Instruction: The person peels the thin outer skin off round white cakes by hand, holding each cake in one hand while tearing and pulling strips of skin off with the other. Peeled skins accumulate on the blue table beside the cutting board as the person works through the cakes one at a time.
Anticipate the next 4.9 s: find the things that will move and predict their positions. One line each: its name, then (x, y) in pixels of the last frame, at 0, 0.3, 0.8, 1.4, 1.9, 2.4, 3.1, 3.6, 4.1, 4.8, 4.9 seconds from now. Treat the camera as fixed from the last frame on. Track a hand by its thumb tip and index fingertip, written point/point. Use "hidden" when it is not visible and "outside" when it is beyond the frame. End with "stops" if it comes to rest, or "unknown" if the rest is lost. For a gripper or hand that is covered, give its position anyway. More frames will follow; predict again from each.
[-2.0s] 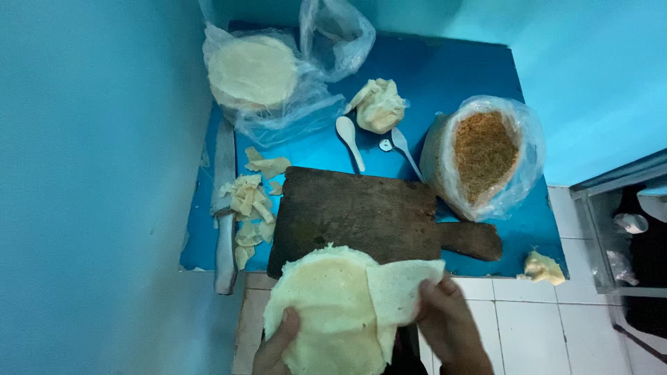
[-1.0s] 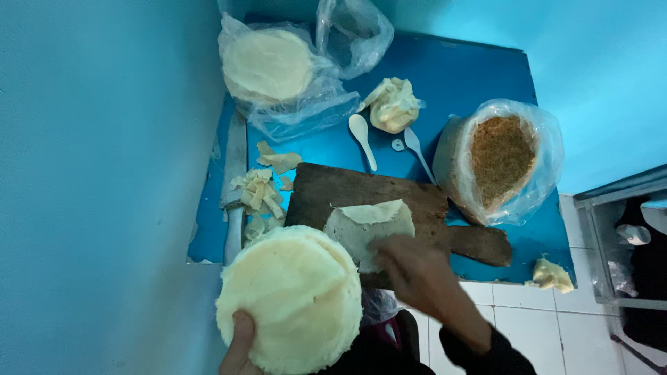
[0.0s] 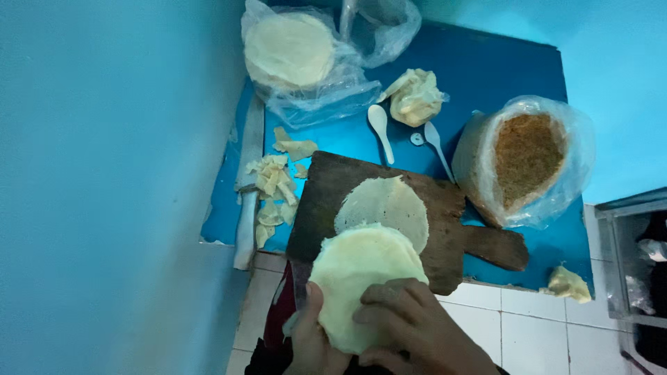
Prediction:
stack of round white wrappers: (365, 281) (371, 288) (374, 297) (397, 330) (394, 327) (394, 330) hidden hidden hidden hidden hidden
thin round white wrapper: hidden hidden hidden (432, 151) (380, 217) (380, 224) (379, 220) stops
left hand: (304, 285)/(346, 264) (307, 287)/(353, 265) (357, 302)/(361, 279) (372, 337)/(384, 305) (372, 333)/(384, 305) (373, 337)/(386, 310) unknown
right hand: (369, 349)/(363, 317) (374, 331)/(373, 317) (376, 321)/(372, 289) (435, 193)/(432, 188) (386, 256)/(376, 243) (396, 196)/(392, 181) (396, 178)/(395, 168) (403, 189)/(402, 178) (390, 185)/(388, 174) (387, 178)/(383, 174) (387, 184)/(379, 169)

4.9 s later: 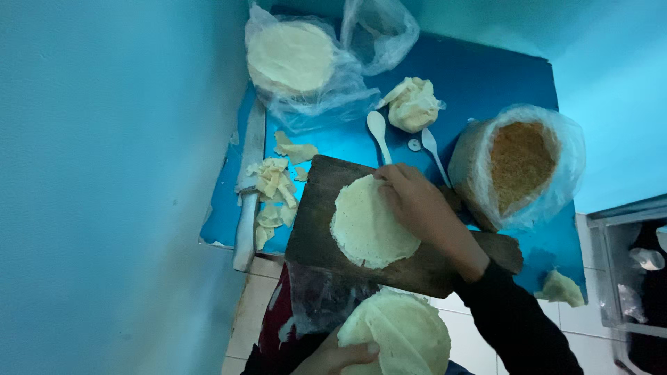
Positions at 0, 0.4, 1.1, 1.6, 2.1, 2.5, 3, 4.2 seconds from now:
stack of round white wrappers: hidden (392, 337) (372, 324) (366, 326) (376, 304) (372, 320) (380, 348) (391, 357)
thin round white wrapper: hidden hidden hidden hidden (352, 344) outside (373, 242) (367, 216)
right hand: (384, 188)/(377, 174) (370, 263)/(371, 250) (386, 334)/(384, 294) (386, 297)/(382, 282) outside/(346, 362) outside (360, 212)/(362, 209) (382, 183)/(378, 183)

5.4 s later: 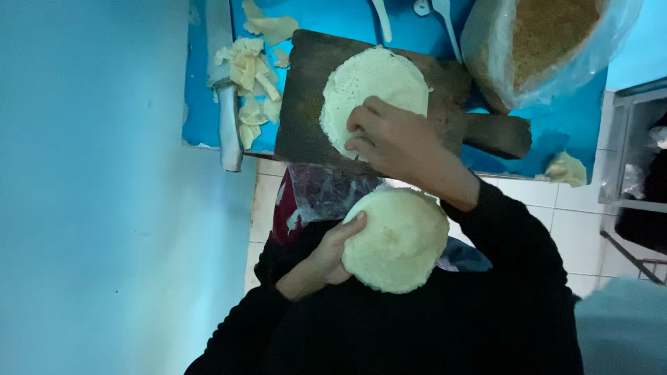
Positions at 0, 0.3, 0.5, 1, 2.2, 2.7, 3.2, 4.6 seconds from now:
stack of round white wrappers: (395, 239) (397, 239) (398, 238) (386, 220) (375, 170) (374, 187) (383, 173) (374, 173)
left hand: (362, 212)/(388, 212) (366, 214)/(388, 212) (366, 212)/(389, 211) (334, 196)/(373, 187) (300, 172)/(360, 154) (347, 194)/(367, 174) (375, 215)/(383, 182) (386, 221)/(387, 184)
right hand: (354, 143)/(360, 129) (358, 131)/(362, 127) (355, 132)/(357, 127) (378, 122)/(365, 97) (365, 234)/(356, 216) (382, 169)/(380, 155) (373, 199)/(382, 190) (389, 212)/(402, 174)

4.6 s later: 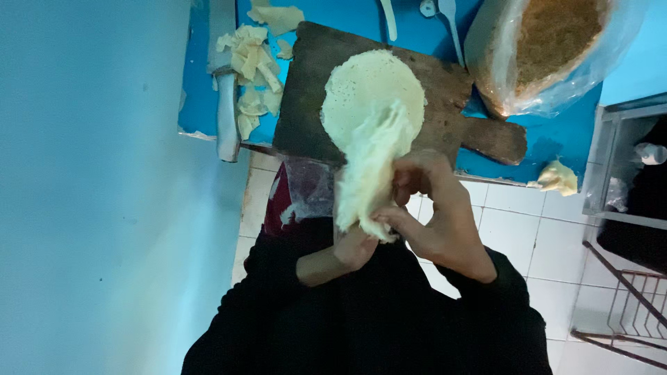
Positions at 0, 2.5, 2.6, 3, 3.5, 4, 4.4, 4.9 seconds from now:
stack of round white wrappers: (370, 172) (333, 2) (333, 5) (316, 8) hidden hidden hidden hidden
thin round white wrapper: hidden (443, 156) (445, 153) (404, 165) (375, 164) stops
left hand: (379, 221)/(382, 183) outside outside (368, 170)/(383, 164) (373, 201)/(382, 174) (376, 201)/(377, 166) (377, 200)/(375, 158) (377, 196)/(368, 151)
right hand: (384, 211)/(399, 173) (466, 137)/(467, 118) (471, 135)/(472, 118) (431, 129)/(438, 111) (389, 198)/(394, 186) (392, 199)/(393, 190) (387, 205)/(390, 194) (392, 203)/(395, 196)

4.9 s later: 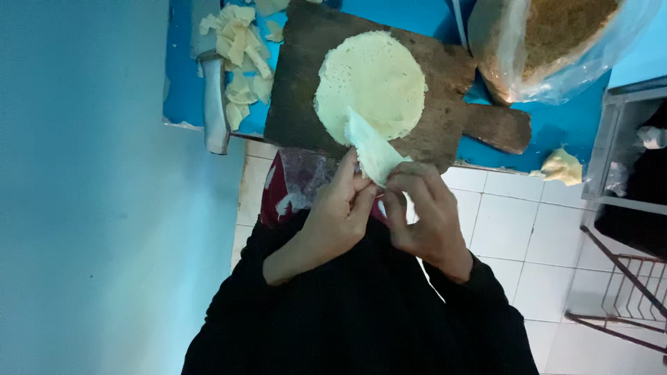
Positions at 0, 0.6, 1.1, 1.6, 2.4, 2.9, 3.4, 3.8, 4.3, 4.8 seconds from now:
thin round white wrapper: (375, 152) (399, 165) (399, 168) (405, 167) (399, 168) (396, 154) (486, 156) (380, 139) (375, 87) (370, 89)
thin round white wrapper: hidden hidden hidden hidden hidden (350, 162) (309, 181) (333, 201) (329, 136) (327, 119)
left hand: (374, 186)/(365, 140) (374, 173)/(379, 144) (380, 172)/(375, 160) (383, 179)/(375, 150) (392, 193)/(384, 157) (345, 162)/(349, 149) (288, 147)/(308, 135) (355, 166)/(358, 159) (350, 106)/(330, 66) (330, 117)/(317, 75)
right hand: (390, 194)/(393, 187) (430, 170)/(442, 160) (430, 165)/(434, 159) (421, 174)/(434, 159) (421, 173)/(428, 160) (416, 164)/(426, 151) (492, 138)/(504, 122) (413, 111)/(414, 93) (404, 85)/(414, 43) (398, 105)/(420, 48)

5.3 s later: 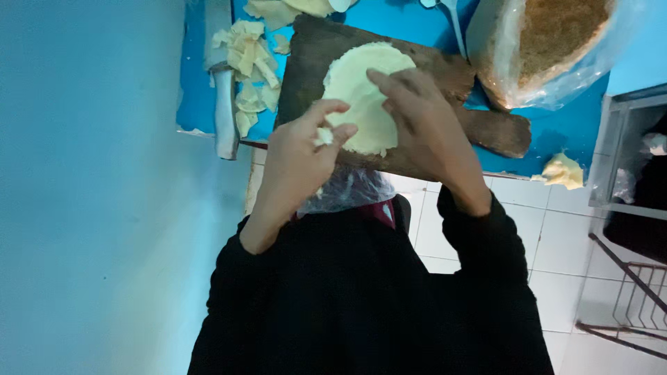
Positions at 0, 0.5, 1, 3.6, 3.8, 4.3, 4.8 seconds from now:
thin round white wrapper: (323, 139) (362, 153) (389, 142) (370, 105) stops
left hand: (352, 130)/(342, 107) (353, 112)/(374, 89) (368, 134)/(366, 137) unknown
right hand: (381, 117)/(367, 74) (384, 165)/(382, 151) (413, 128)/(417, 113) unknown

